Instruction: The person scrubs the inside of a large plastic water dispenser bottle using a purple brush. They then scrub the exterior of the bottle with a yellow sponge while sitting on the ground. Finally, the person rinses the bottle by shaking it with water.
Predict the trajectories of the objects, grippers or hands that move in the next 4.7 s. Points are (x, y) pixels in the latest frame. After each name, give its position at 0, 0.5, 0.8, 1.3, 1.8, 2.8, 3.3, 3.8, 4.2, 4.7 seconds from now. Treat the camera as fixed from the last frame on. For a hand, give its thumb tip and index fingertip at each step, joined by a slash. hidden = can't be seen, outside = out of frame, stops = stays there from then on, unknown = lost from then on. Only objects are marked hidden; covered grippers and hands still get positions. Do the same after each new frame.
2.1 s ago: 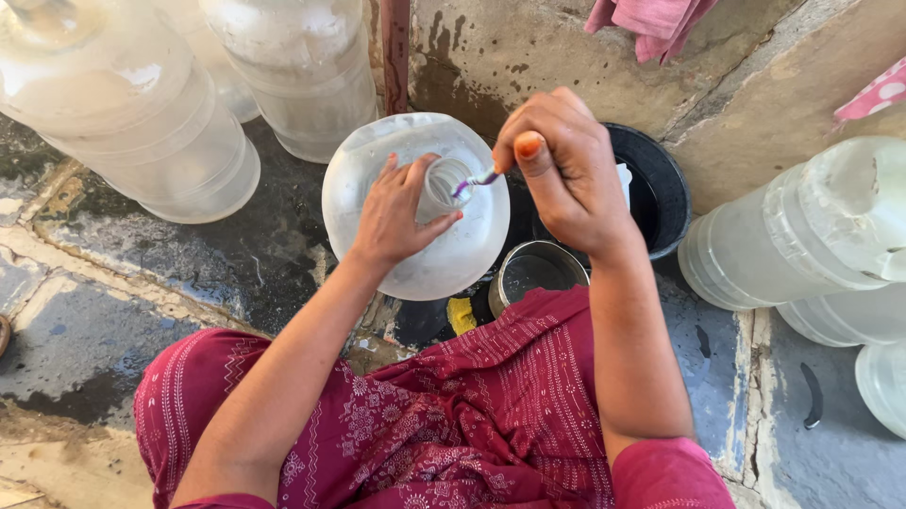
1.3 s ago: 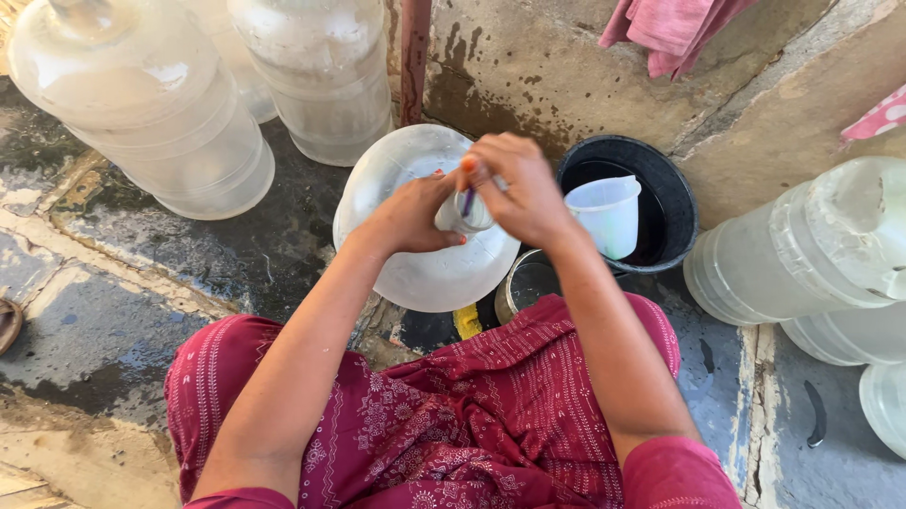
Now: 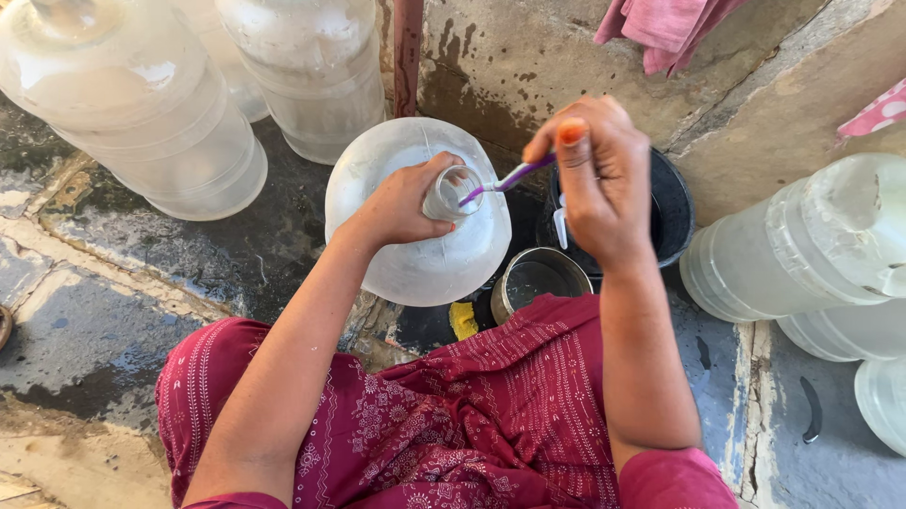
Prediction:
large clear plastic water bottle: (418, 215) (421, 212) (424, 212) (416, 214) (422, 216) (429, 212) (423, 205) (430, 206) stops
purple toothbrush: (511, 177) (512, 178) (470, 186) (472, 197) (474, 195) (501, 189) (524, 176) (527, 178) (488, 182) (485, 183)
left hand: (451, 229)/(461, 170) (457, 227)/(459, 159) (457, 228)/(456, 160) (458, 236)/(464, 175) (460, 233)/(467, 167) (480, 235)/(473, 161) (463, 214)/(452, 152) (462, 227)/(469, 164) (463, 229)/(470, 161) (475, 224)/(464, 154)
right hand: (558, 126)/(537, 154) (556, 132)/(537, 163) (464, 138)/(469, 168) (466, 146)/(468, 173) (474, 149)/(472, 171) (520, 153)/(511, 174) (568, 136)/(543, 163) (563, 128)/(543, 157) (499, 135)/(495, 160) (487, 142)/(486, 164)

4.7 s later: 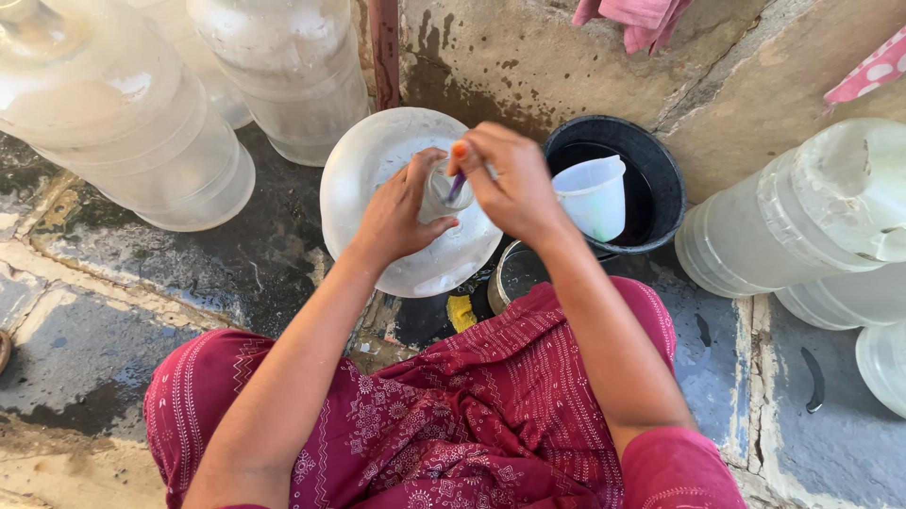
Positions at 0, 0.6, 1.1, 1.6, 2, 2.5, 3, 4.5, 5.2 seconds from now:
purple toothbrush: (457, 182) (456, 179) (446, 182) (448, 185) (467, 182) (471, 187) (485, 187) (497, 178) (458, 191)
left hand: (456, 223)/(440, 154) (434, 236)/(442, 168) (435, 238)/(429, 146) (452, 226)/(436, 157) (440, 238)/(440, 156) (444, 236)/(444, 163) (445, 238)/(438, 161) (453, 236)/(424, 150) (441, 226)/(441, 162)
right hand: (454, 142)/(457, 164) (479, 134)/(467, 155) (449, 142)/(448, 166) (444, 138)/(448, 163) (487, 138)/(479, 163) (480, 147)/(484, 174) (508, 144)/(506, 171) (535, 149)/(522, 173) (454, 170)/(463, 183)

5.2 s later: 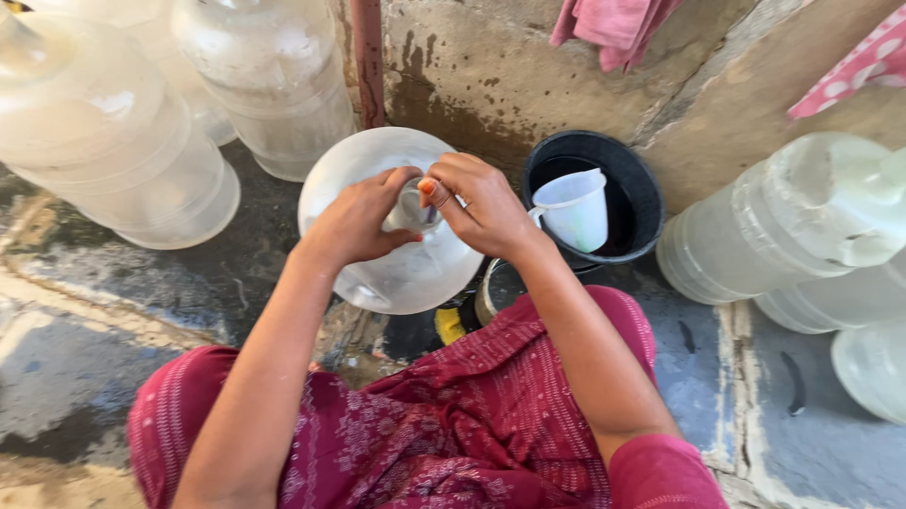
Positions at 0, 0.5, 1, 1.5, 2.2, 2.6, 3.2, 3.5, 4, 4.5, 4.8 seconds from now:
purple toothbrush: (429, 206) (430, 208) (457, 205) (464, 195) (437, 215) (459, 196) (453, 189) (463, 188) (443, 183) (428, 179) (430, 185)
left hand: (417, 239)/(415, 176) (438, 250)/(424, 181) (435, 236)/(424, 181) (434, 233)/(425, 177) (422, 246)/(427, 171) (421, 241)/(428, 172) (431, 251)/(423, 163) (428, 245)/(426, 168) (405, 234)/(425, 177) stops
right hand: (424, 185)/(434, 198) (428, 172)/(437, 192) (484, 169)/(481, 195) (487, 162)/(485, 187) (426, 166)/(434, 189) (482, 150)/(475, 176) (473, 139)/(470, 166) (495, 133)/(483, 165) (410, 192)/(420, 185) (436, 142)/(435, 160) (447, 148)/(441, 165)

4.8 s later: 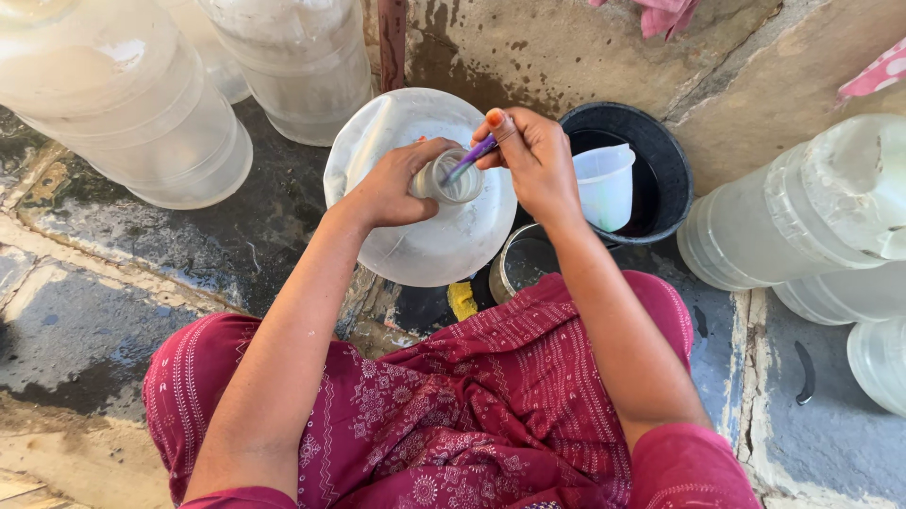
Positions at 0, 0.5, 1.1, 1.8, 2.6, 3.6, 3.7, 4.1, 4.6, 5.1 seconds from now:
large clear plastic water bottle: (420, 189) (411, 183) (402, 170) (383, 138) (342, 185) (354, 205) (350, 206) (320, 179) (343, 192) (332, 175)
purple toothbrush: (476, 151) (533, 121) hidden hidden (517, 274) stops
yellow sponge: (462, 300) (462, 300) (462, 300) (455, 259) (366, 166) (336, 107) (356, 134) (384, 176) (369, 103) (373, 175)
left hand: (430, 205)/(457, 146) (430, 204)/(451, 135) (440, 172)/(428, 117) (398, 150)/(391, 84) (334, 153)/(308, 130) (346, 161)/(330, 144) (341, 156)/(329, 138) (295, 124)/(280, 112) (277, 131)/(265, 130) (266, 128)/(242, 124)
right hand: (491, 113)/(480, 133) (585, 87)/(571, 105) (493, 260)/(492, 255) (463, 239)/(454, 237) (354, 232)/(375, 166) (355, 154)/(340, 127) (386, 180)/(374, 143) (382, 238)/(397, 174) (411, 69)/(359, 95) (349, 230)/(379, 171)

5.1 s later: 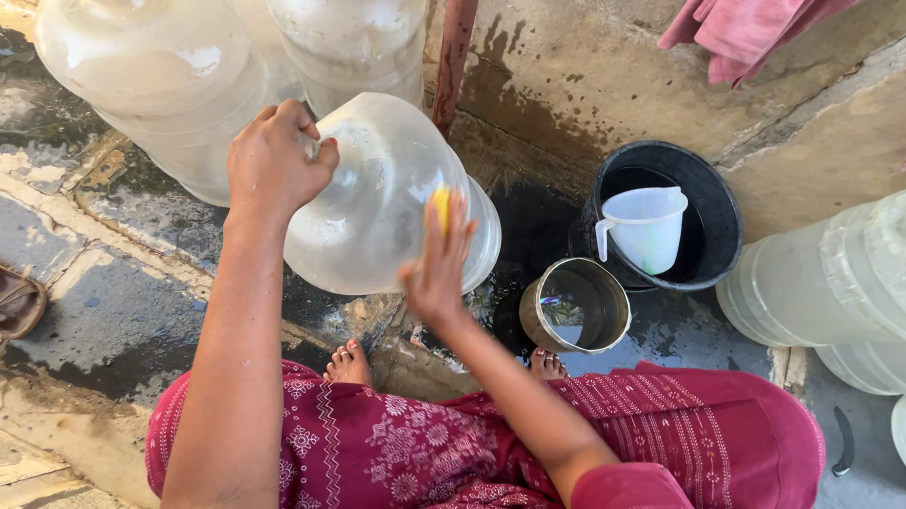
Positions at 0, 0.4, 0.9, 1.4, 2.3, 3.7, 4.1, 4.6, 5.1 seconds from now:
large clear plastic water bottle: (391, 199) (392, 197) (398, 197) (402, 202) (400, 200) (375, 191) (368, 198) (403, 197) (404, 201)
yellow sponge: (442, 209) (411, 268) (363, 200) (470, 170) (486, 198) (489, 201) (499, 197) (511, 192) (519, 219)
left hand: (328, 145)/(305, 140) (322, 137)/(299, 130) (338, 136)/(313, 128) (336, 144)/(319, 137) (312, 155)/(302, 145) (244, 162)/(229, 153) (249, 147)/(238, 146) (263, 148)/(247, 141) (286, 147)/(266, 140)
right hand: (405, 260)/(439, 198) (360, 327)/(401, 267) (331, 299)/(356, 208) (470, 196)/(471, 155) (496, 214)/(484, 193) (476, 219)/(495, 202) (524, 250)/(473, 247) (497, 211)/(509, 188) (505, 227)/(523, 207)

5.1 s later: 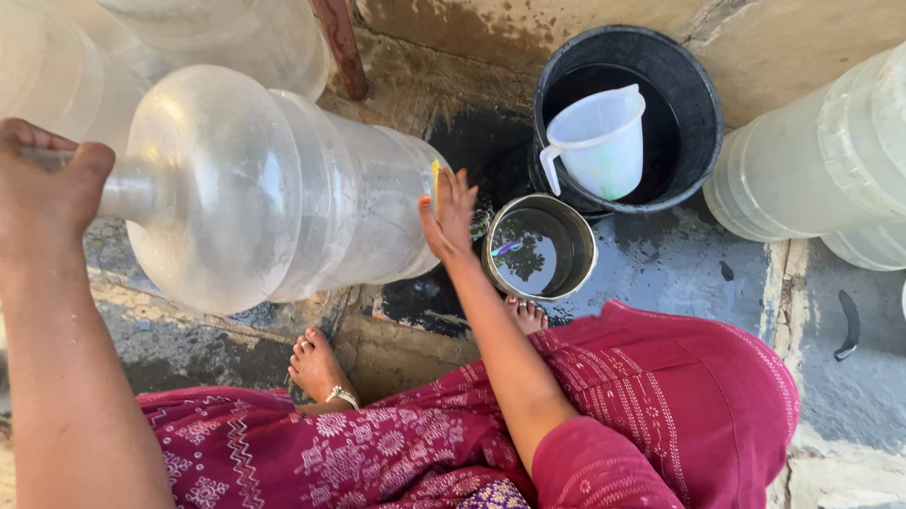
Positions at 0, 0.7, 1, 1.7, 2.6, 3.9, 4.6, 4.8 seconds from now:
large clear plastic water bottle: (280, 195) (303, 196) (297, 194) (291, 212) (257, 240) (273, 215) stops
yellow sponge: (436, 184) (369, 122) (354, 236) (292, 243) (296, 218) (432, 180) hidden hidden
left hand: (99, 165)/(69, 163) (185, 173)/(126, 143) (177, 159)/(126, 148) (206, 168)/(156, 154) (102, 164)/(88, 169) (91, 193)/(70, 190) (75, 206)/(54, 207) (70, 201)/(53, 200)
right hand: (416, 199)/(443, 166) (389, 134)/(378, 112) (348, 285)/(359, 221) (268, 320)/(270, 251) (263, 324)/(297, 215) (423, 198)/(440, 171) (480, 189)/(429, 201) (487, 192)/(436, 193)

